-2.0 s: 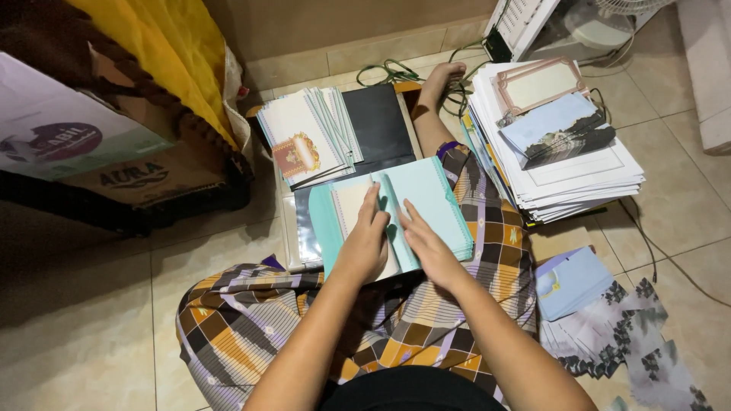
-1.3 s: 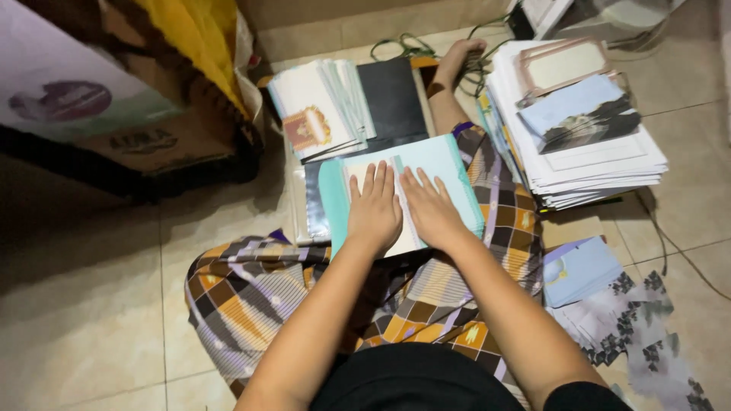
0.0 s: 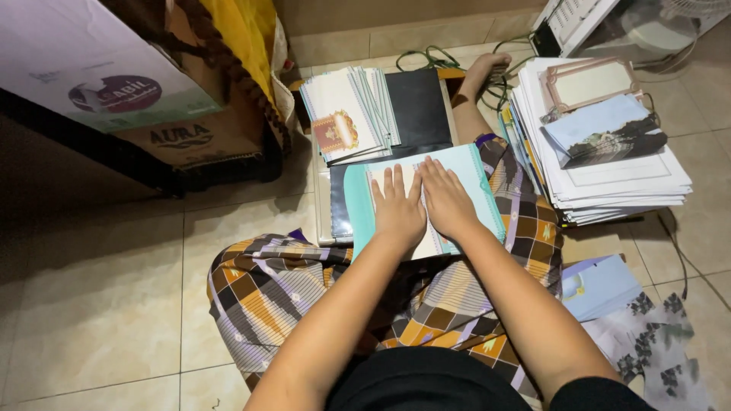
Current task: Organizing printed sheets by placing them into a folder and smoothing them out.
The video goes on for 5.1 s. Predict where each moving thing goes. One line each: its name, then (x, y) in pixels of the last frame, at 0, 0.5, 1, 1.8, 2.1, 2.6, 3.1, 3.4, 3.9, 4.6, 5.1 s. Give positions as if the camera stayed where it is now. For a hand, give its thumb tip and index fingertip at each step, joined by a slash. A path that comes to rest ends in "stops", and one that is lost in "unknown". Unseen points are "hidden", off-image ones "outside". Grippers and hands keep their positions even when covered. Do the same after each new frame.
teal and cream invitation card: (409, 210) (410, 211) (406, 217) (341, 113) stops
teal and cream invitation card: (463, 177) (463, 177) (463, 177) (463, 177) (463, 177) (482, 175) (477, 179) (470, 178) (437, 190) (429, 207) (441, 204)
left hand: (420, 200)/(415, 174) (442, 244)/(448, 219) (416, 252)/(430, 221) (341, 140)/(336, 130) (427, 182)/(422, 154) (441, 208)/(440, 208) (422, 191)/(427, 197) (423, 192)/(427, 195) (394, 175)/(380, 144) (418, 187)/(417, 164) (419, 182)/(417, 159)
right hand: (427, 190)/(423, 166) (462, 209)/(439, 190) (467, 200)/(443, 185) (459, 206)/(439, 190) (472, 200)/(470, 179) (477, 212)/(496, 191) (439, 239)/(438, 209) (443, 232)/(436, 208) (434, 223)/(427, 195) (439, 210)/(423, 187) (437, 188)/(426, 164)

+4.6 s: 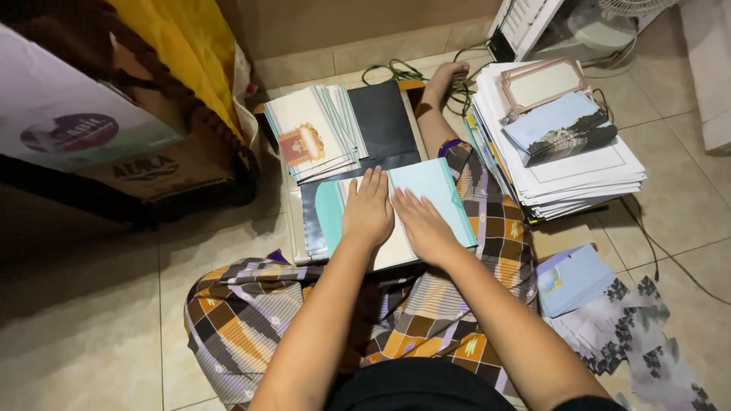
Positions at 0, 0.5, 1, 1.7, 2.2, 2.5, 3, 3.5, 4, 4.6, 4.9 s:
teal and cream invitation card: (380, 223) (390, 217) (389, 218) (375, 218) (372, 215) (379, 203) (447, 211) (391, 212) (366, 226) (354, 233) (362, 232)
left hand: (386, 197)/(383, 174) (387, 192)/(383, 169) (384, 184)/(387, 168) (381, 181)/(386, 167) (381, 178)/(386, 166) (360, 166)/(361, 160) (392, 205)/(398, 203) (385, 208)/(387, 192) (385, 209)/(382, 193) (383, 209)/(379, 201) (383, 210)/(379, 199)
right hand: (409, 218)/(391, 196) (404, 196)/(392, 173) (411, 214)/(399, 190) (402, 197)/(392, 176) (409, 234)/(411, 210) (413, 236)/(420, 234) (440, 221)/(479, 190) (416, 222)/(415, 203) (418, 241)/(394, 223) (415, 236)/(393, 211) (403, 211)/(389, 186)

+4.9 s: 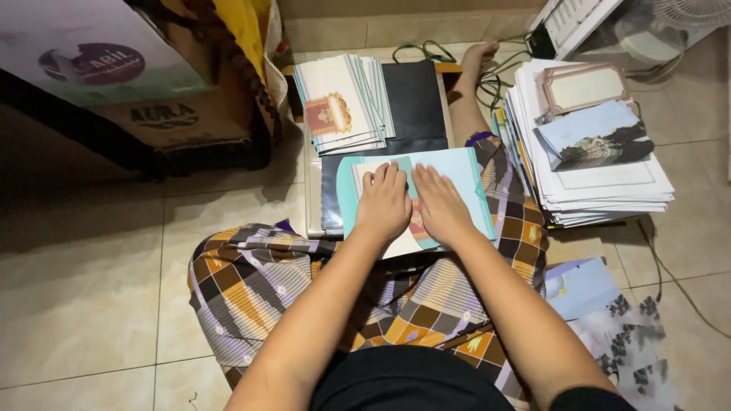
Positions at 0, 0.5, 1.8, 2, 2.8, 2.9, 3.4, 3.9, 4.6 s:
left hand: (405, 193)/(401, 182) (407, 192)/(408, 170) (395, 191)/(396, 185) (395, 188)/(397, 193) (417, 195)/(415, 196) (417, 194)/(417, 191) (399, 189)/(402, 167) (402, 187)/(400, 165) (401, 192)/(396, 168)
right hand: (424, 197)/(413, 170) (420, 212)/(415, 187) (420, 239)/(427, 208) (414, 240)/(426, 212) (444, 232)/(442, 193) (441, 234)/(441, 189) (415, 227)/(417, 198) (419, 209)/(410, 184) (419, 208)/(406, 183)

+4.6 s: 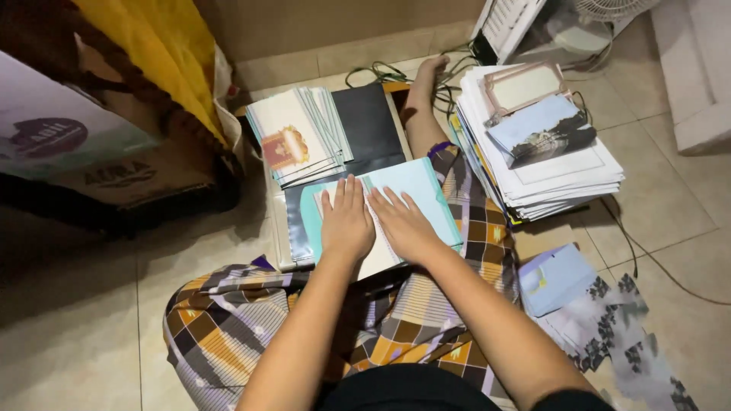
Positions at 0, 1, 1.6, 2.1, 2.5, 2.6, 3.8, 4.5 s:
teal and cream invitation card: (361, 228) (358, 216) (360, 229) (293, 103) (293, 125) stops
teal and cream invitation card: (411, 188) (411, 188) (411, 188) (411, 188) (411, 188) (411, 188) (387, 206) (368, 215)
left hand: (365, 207)/(358, 183) (378, 222)/(365, 193) (401, 278)/(393, 250) (283, 166)/(257, 131) (304, 162)/(265, 144) (350, 178)/(339, 163) (385, 211)/(388, 218) (347, 192)/(331, 155)
right hand: (385, 219)/(370, 197) (379, 194)/(367, 175) (411, 204)/(404, 180) (407, 206)/(400, 185) (406, 206)/(402, 184) (406, 207)/(405, 184) (390, 253)/(391, 216) (396, 253)/(386, 227)

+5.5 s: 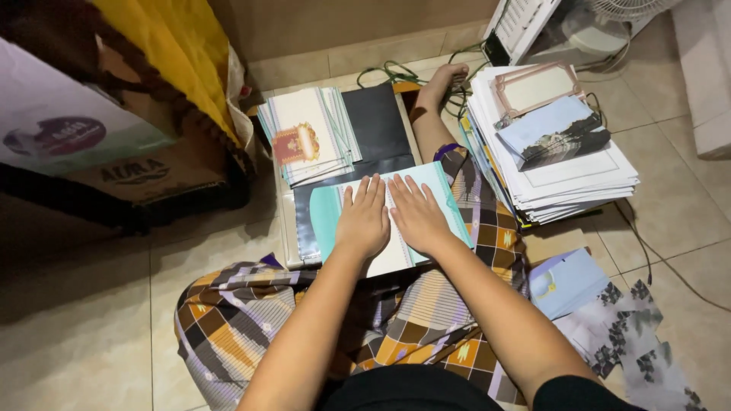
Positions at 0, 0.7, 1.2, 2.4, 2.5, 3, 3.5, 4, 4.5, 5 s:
right hand: (393, 212)/(391, 186) (385, 196)/(384, 171) (399, 208)/(390, 183) (409, 228)/(402, 202) (401, 213)/(395, 188) (408, 236)/(399, 210) (403, 225)/(394, 201) (399, 206)/(391, 183) (404, 219)/(395, 196) (407, 256)/(405, 237)

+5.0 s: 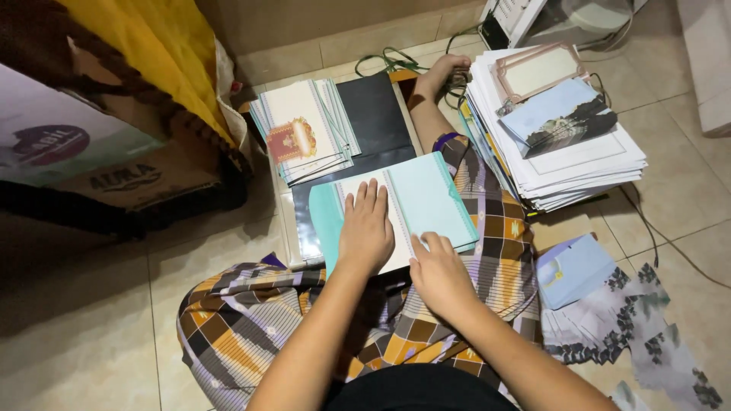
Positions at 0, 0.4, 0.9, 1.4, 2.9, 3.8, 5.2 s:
teal and cream invitation card: (377, 224) (374, 218) (383, 203) (378, 225) (381, 223) (372, 226) (378, 224)
left hand: (383, 216)/(382, 187) (387, 224)/(396, 188) (348, 207)/(340, 195) (377, 213)/(378, 193) (390, 202)/(383, 177) (389, 212)/(384, 186) (383, 225)/(382, 194)
right hand: (413, 257)/(410, 237) (409, 250)/(412, 230) (422, 219)/(440, 188) (411, 228)/(402, 221) (407, 219)/(397, 193) (409, 249)/(398, 222) (397, 209)/(387, 184)

